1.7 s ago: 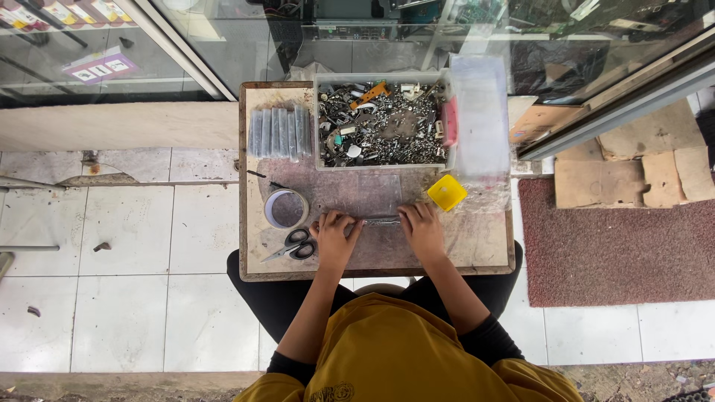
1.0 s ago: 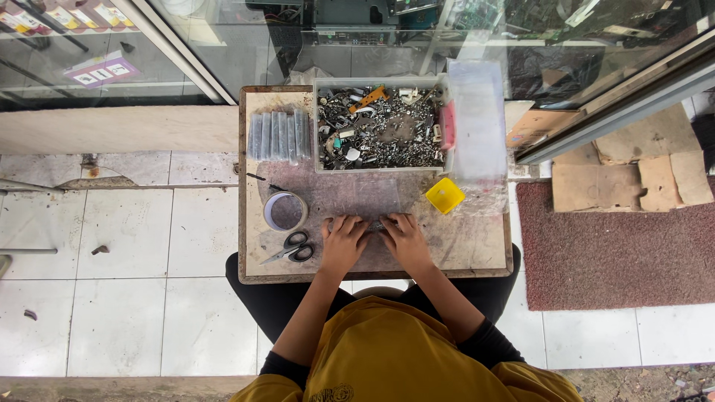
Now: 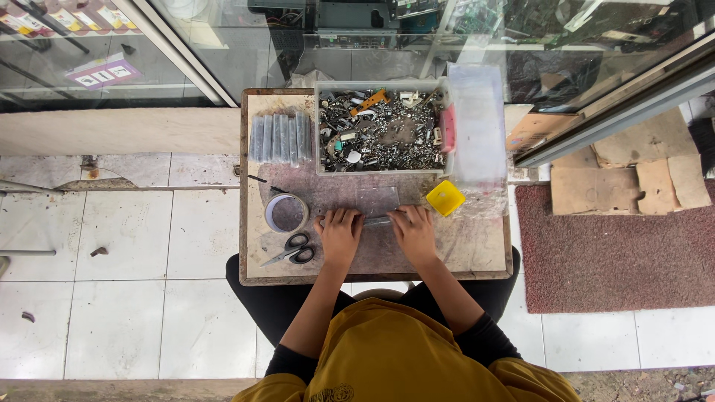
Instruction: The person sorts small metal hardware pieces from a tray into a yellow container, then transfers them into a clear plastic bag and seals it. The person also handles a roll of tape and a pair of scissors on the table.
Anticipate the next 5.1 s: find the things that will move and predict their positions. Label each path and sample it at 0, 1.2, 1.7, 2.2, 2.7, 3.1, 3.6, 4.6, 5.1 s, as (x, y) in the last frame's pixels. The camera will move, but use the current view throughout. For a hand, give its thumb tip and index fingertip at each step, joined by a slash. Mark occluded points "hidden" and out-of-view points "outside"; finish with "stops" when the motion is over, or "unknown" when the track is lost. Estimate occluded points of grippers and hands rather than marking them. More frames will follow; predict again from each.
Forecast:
left hand: (362, 215)/(358, 215) (374, 213)/(365, 205) (370, 220)/(368, 212) (371, 218)/(370, 216) (372, 216)/(358, 204) (369, 218)/(362, 210) (375, 220)/(373, 211) (362, 219)/(366, 214) (368, 217)/(369, 216)
right hand: (392, 217)/(390, 214) (390, 217)/(382, 210) (378, 220)/(378, 212) (380, 222)/(380, 216) (378, 208)/(377, 196) (381, 212)/(383, 203) (381, 216)/(382, 214) (439, 186)/(432, 178) (415, 184)/(422, 173)

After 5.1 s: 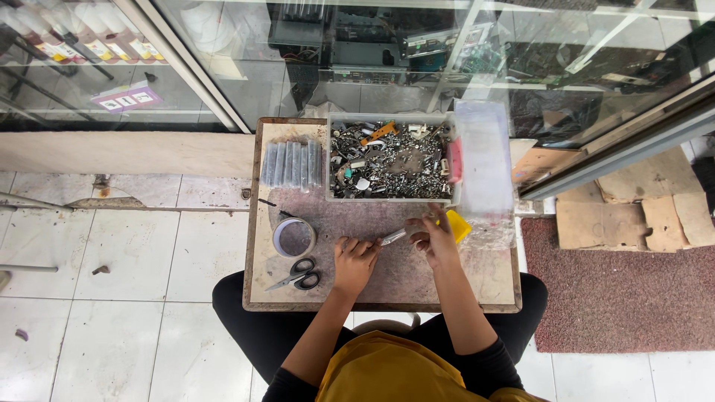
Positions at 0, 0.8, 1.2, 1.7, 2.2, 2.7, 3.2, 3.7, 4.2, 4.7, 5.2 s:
rolled clear plastic packet of screws: (385, 240) (386, 241) (387, 241) (387, 240) (389, 234) (389, 234) (387, 236) (387, 237) (383, 243) (389, 252) (384, 261)
left hand: (377, 246)/(378, 245) (377, 248)/(378, 246) (376, 247)/(380, 245) (382, 247)/(383, 243) (381, 246)/(380, 246) (381, 243)/(383, 238) (380, 245)/(382, 241) (381, 243)/(380, 239) (381, 250)/(382, 246) (388, 263)/(387, 257) (387, 264)/(389, 260)
right hand: (424, 215)/(431, 204) (437, 204)/(437, 205) (436, 206)/(435, 208) (422, 188)/(420, 185) (391, 234)/(393, 240) (389, 236)/(394, 241) (390, 240)/(394, 241) (392, 241)/(394, 240) (389, 244)/(394, 231) (390, 248)/(395, 248) (398, 244)/(395, 225)

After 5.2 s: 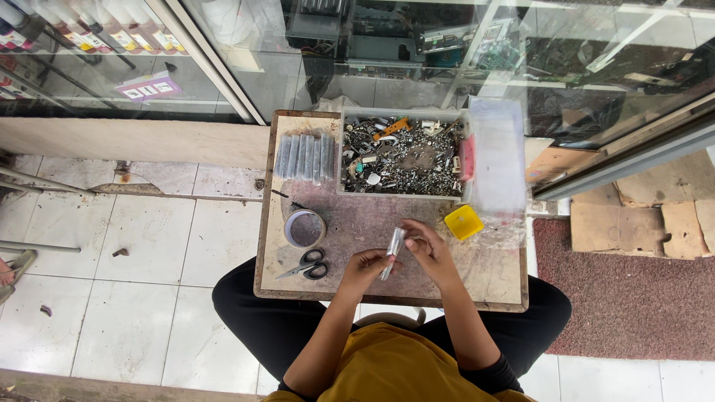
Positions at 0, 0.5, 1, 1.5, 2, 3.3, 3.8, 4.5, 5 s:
rolled clear plastic packet of screws: (392, 254) (352, 225) (285, 154) (291, 152) (282, 154) stops
small yellow container: (463, 222) (463, 222) (463, 222) (463, 222) (463, 222) (463, 222) (463, 222) (441, 228) (393, 243)
left hand: (395, 257)/(397, 253) (360, 232)/(357, 228) (290, 159)/(285, 153) (296, 153)/(290, 149) (329, 193)/(333, 136) (336, 183)/(333, 146) (330, 179)/(322, 155) (339, 254)/(343, 250) (383, 268)/(377, 253)
right hand: (407, 238)/(404, 219) (414, 242)/(408, 223) (430, 258)/(416, 251) (436, 258)/(421, 256) (435, 259)/(421, 256) (434, 262)/(421, 260) (444, 260)/(430, 257) (434, 242)/(453, 218) (418, 222)/(420, 208)

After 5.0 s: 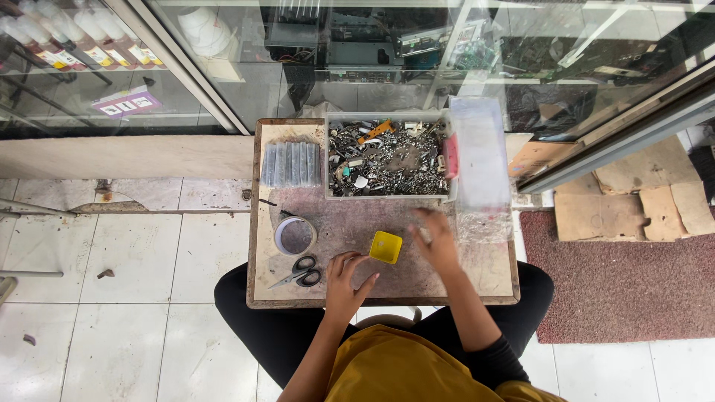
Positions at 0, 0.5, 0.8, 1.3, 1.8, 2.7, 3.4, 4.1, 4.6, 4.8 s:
small yellow container: (385, 247) (385, 247) (385, 247) (385, 247) (385, 247) (385, 247) (386, 249) (347, 247) (375, 245) (383, 250)
empty clear plastic bag: hidden hidden hidden hidden (478, 174) (480, 186) (476, 198) (379, 243) (378, 267) (383, 272)
left hand: (376, 272)/(369, 257) (365, 274)/(361, 261) (359, 276)/(358, 268) (368, 277)/(361, 259) (374, 270)/(367, 251) (368, 270)/(366, 256) (384, 281)/(392, 233) (361, 256)/(328, 225) (382, 260)/(361, 221) (384, 266)/(366, 223)
right hand: (407, 224)/(409, 210) (410, 186)/(404, 172) (402, 189)/(411, 194) (416, 176)/(412, 172) (466, 201)/(473, 180) (465, 203)/(474, 190) (477, 208)/(482, 214) (387, 290)/(382, 272) (388, 260)/(382, 235) (390, 263)/(379, 235)

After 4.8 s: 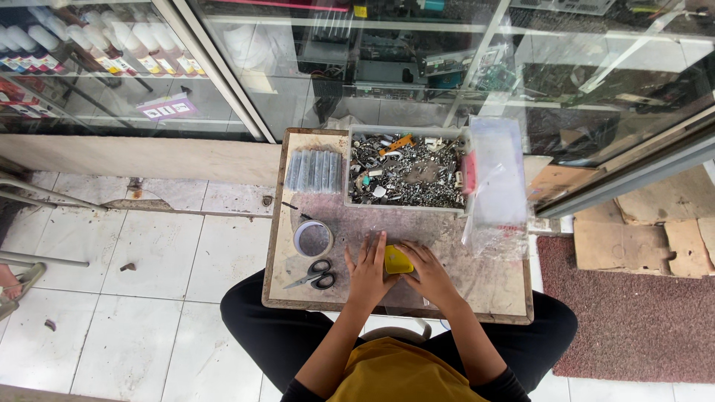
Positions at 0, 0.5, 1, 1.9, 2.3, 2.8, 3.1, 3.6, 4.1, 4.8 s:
handful of small metal screws: hidden hidden hidden hidden (415, 196) (429, 185) (397, 201) (384, 211) (375, 226) (368, 236)
left hand: (398, 275)/(383, 232) (403, 275)/(389, 223) (397, 271)/(371, 231) (390, 272)/(384, 247) (387, 268)/(386, 248) (368, 225)/(378, 211) (385, 186)/(399, 176) (377, 194)/(385, 179) (366, 206)/(372, 196) (358, 218)/(370, 203)
right hand: (404, 273)/(395, 244) (406, 262)/(401, 235) (435, 205)/(427, 193) (408, 208)/(408, 191) (413, 205)/(410, 201) (419, 186)/(417, 179) (396, 211)/(390, 202) (397, 200)/(381, 199) (390, 203)/(375, 195) (421, 213)/(415, 207)

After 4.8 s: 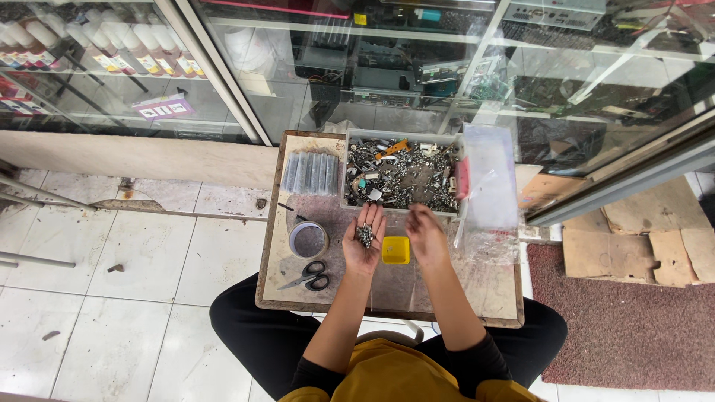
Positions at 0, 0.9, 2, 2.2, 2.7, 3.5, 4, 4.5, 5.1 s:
handful of small metal screws: (364, 236) (369, 248) (358, 248) (359, 248) (359, 249) (355, 253) (358, 254) (363, 257) (366, 260)
left hand: (355, 218)/(366, 204) (367, 232)/(382, 220) (349, 229)/(363, 213) (350, 230)/(366, 214) (350, 230)/(366, 214) (344, 235)/(362, 219) (346, 236)/(364, 219) (355, 239)/(373, 223) (363, 241)/(378, 227)
right hand: (417, 214)/(411, 208) (369, 241)/(371, 235) (367, 240)/(366, 232) (370, 241)/(370, 236) (374, 238)/(371, 234) (424, 232)/(413, 225) (398, 240)/(387, 234) (372, 253)/(367, 242) (371, 263)/(369, 251)

